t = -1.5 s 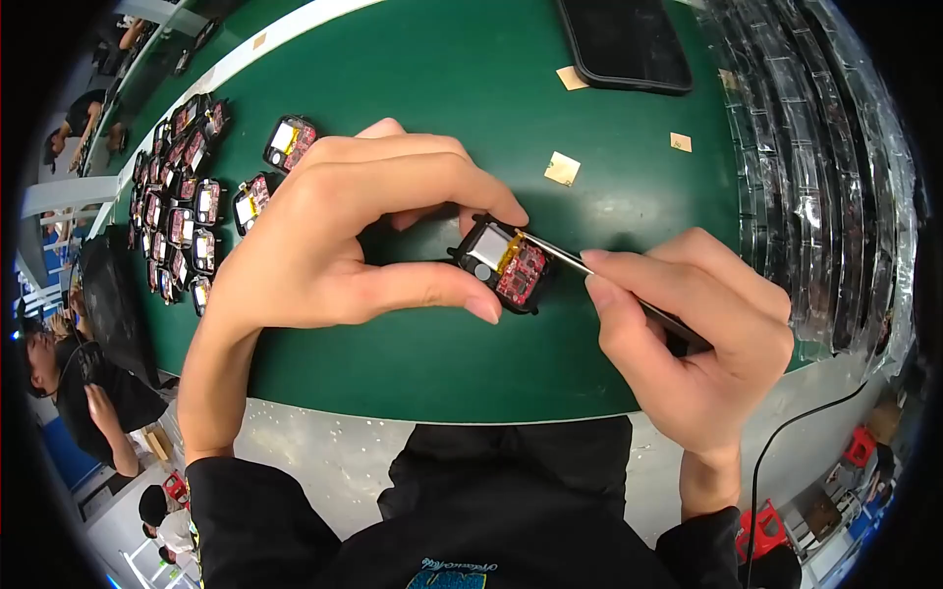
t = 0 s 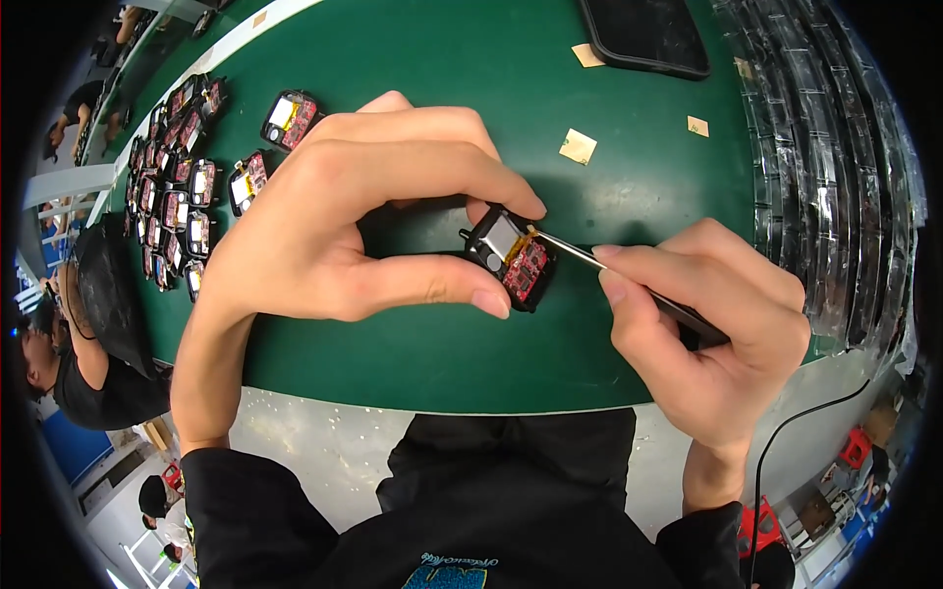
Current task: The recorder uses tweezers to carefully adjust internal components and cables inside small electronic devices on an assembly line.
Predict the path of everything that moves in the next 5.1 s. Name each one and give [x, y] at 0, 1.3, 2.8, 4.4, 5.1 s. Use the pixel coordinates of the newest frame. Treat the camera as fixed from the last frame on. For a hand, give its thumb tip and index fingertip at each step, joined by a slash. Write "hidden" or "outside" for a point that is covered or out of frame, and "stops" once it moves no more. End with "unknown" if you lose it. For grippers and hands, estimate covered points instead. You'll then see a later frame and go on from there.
metal tweezers: [631, 286] [621, 291] [621, 253] [613, 253] [639, 237]
right hand: [627, 286]/[614, 254] [623, 285]/[606, 261] [606, 254]/[603, 224] [608, 255]/[605, 229] [634, 234]/[642, 213]

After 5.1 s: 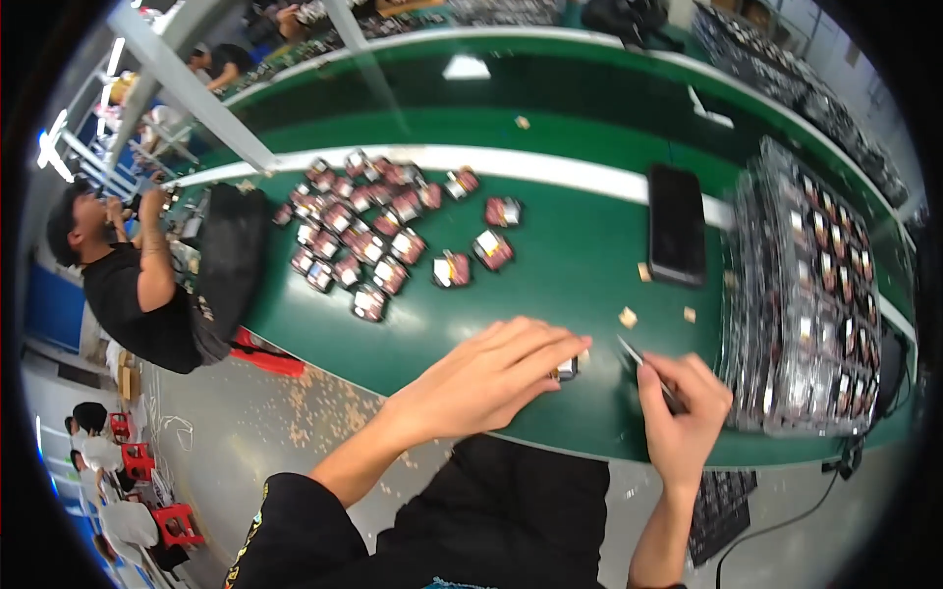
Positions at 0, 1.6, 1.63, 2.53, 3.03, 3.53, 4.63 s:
metal tweezers: [650, 371] [601, 410] [602, 410] [590, 401] [599, 412] stops
open black smartwatch case with red board: [566, 365] [541, 396] [542, 397] [543, 393] [537, 402] stops
left hand: [551, 381]/[586, 334] [529, 436]/[535, 366] [529, 437]/[534, 366] [535, 439]/[538, 363] [522, 446]/[533, 370] [530, 443]/[532, 370] [534, 442]/[522, 371]
right hand: [648, 369]/[654, 359] [603, 414]/[598, 397] [602, 414]/[596, 396] [594, 411]/[590, 387] [601, 418]/[591, 396] stops

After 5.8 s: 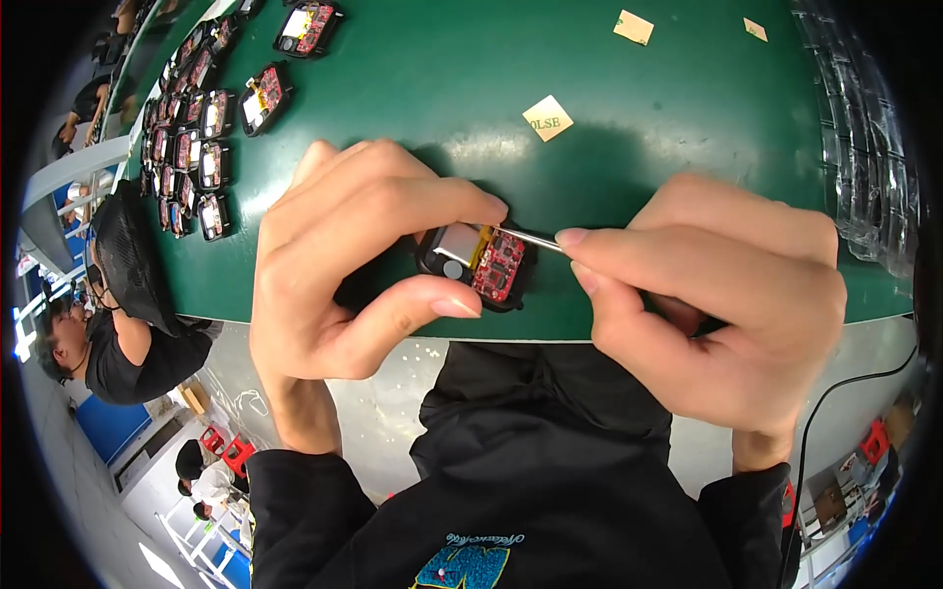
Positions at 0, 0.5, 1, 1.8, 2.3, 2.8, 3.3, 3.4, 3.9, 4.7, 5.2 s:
metal tweezers: [597, 262] [630, 259] [598, 247] [594, 246] [672, 241] [648, 222] [658, 230] [661, 230] [735, 223] [731, 209] [717, 202]
open black smartwatch case with red board: [473, 261] [497, 235] [503, 231] [500, 226] [351, 207] hidden hidden hidden hidden hidden hidden
open black smartwatch case with red board: hidden outside outside outside outside outside outside outside [558, 17] [599, 157] [597, 156]
left hand: [496, 339]/[447, 207] [498, 308]/[477, 177] [503, 308]/[481, 175] [505, 293]/[484, 167] [402, 259]/[346, 121] unknown
right hand: [624, 261]/[584, 235] [624, 256]/[612, 219] [617, 254]/[592, 228] [612, 248]/[586, 220] [647, 225]/[656, 188] [628, 217]/[628, 179] [640, 224]/[652, 185] [638, 226]/[649, 190] [703, 214]/[740, 178] [719, 205]/[725, 180] [706, 206]/[699, 173]

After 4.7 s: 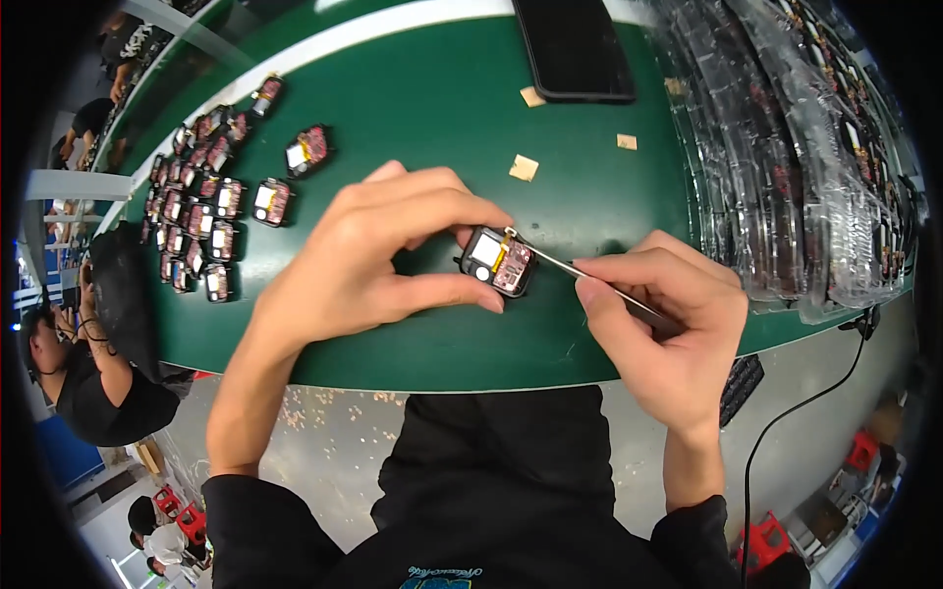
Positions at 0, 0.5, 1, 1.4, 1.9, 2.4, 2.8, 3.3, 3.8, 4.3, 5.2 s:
metal tweezers: [597, 284] [589, 281] [588, 282] [579, 282] [590, 292] [584, 297] [583, 298] [581, 300] [577, 304] [601, 287] [576, 284]
open black smartwatch case with red board: [498, 261] [498, 260] [497, 255] [500, 256] [491, 273] [487, 279] [486, 282] [486, 284] [484, 282] [487, 275] [868, 249]
left hand: [480, 310]/[502, 224] [480, 321]/[499, 223] [483, 313]/[495, 210] [481, 314]/[499, 219] [463, 347]/[489, 232] [464, 351]/[481, 238] [467, 354]/[476, 249] [467, 352]/[478, 249] [463, 345]/[475, 247] [465, 325]/[490, 240] [833, 234]/[876, 196]
right hand: [589, 283]/[589, 265] [583, 285]/[573, 263] [584, 283]/[579, 258] [580, 286]/[572, 257] [587, 295]/[569, 267] [583, 302]/[564, 275] [582, 304]/[565, 275] [579, 304]/[559, 276] [577, 305]/[557, 283] [588, 283]/[590, 262] [566, 284]/[565, 259]

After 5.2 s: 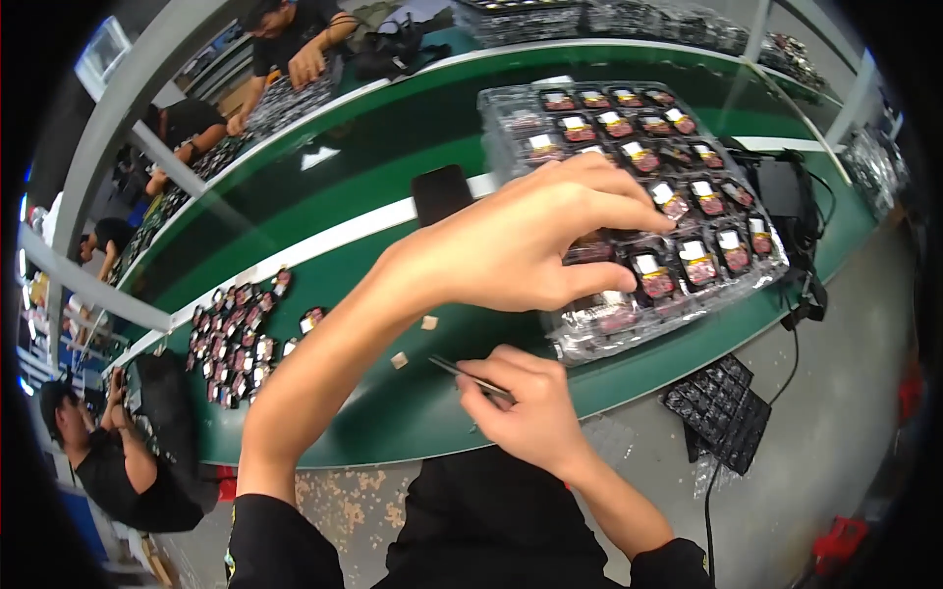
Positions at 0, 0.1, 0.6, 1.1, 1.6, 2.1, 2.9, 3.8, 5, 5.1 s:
open black smartwatch case with red board: [312, 320] [314, 319] [324, 315] [426, 370] [429, 380] [427, 374] [426, 373] [426, 373] [418, 382] [418, 382]
left hand: [624, 286]/[663, 231] [569, 255]/[610, 202] [328, 339]/[320, 301] [420, 396]/[428, 346] [422, 413]/[431, 357] [424, 414]/[421, 353] [422, 413]/[418, 350] [421, 416]/[423, 353] [418, 420]/[421, 368] [418, 420]/[421, 368]
right hand: [467, 381]/[463, 367] [475, 381]/[471, 366] [475, 384]/[472, 368] [482, 384]/[474, 366] [483, 379]/[475, 364] [480, 383]/[469, 367] stops

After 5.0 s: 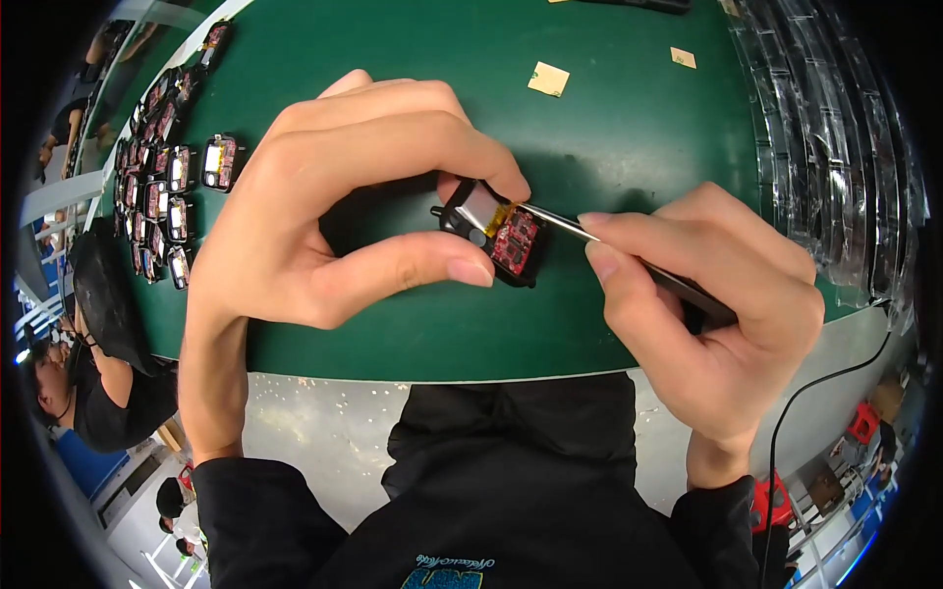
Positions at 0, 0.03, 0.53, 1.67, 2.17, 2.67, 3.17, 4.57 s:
metal tweezers: [626, 256] [627, 256] [628, 252] [618, 263] [626, 263] [628, 258] [628, 267] [587, 284]
open black smartwatch case with red board: [492, 230] [493, 230] [493, 229] [485, 238] [489, 238] [487, 237] [497, 250] [489, 258]
left hand: [483, 323]/[486, 187] [484, 323]/[487, 186] [477, 326]/[481, 178] [473, 323]/[481, 191] [471, 323]/[484, 184] [463, 324]/[487, 184] [461, 327]/[490, 198] [467, 323]/[476, 208]
right hand: [622, 260]/[603, 227] [623, 260]/[605, 226] [623, 261]/[609, 223] [613, 267]/[595, 229] [621, 266]/[607, 230] [622, 265]/[605, 230] [621, 275]/[606, 238] [616, 300]/[595, 257]

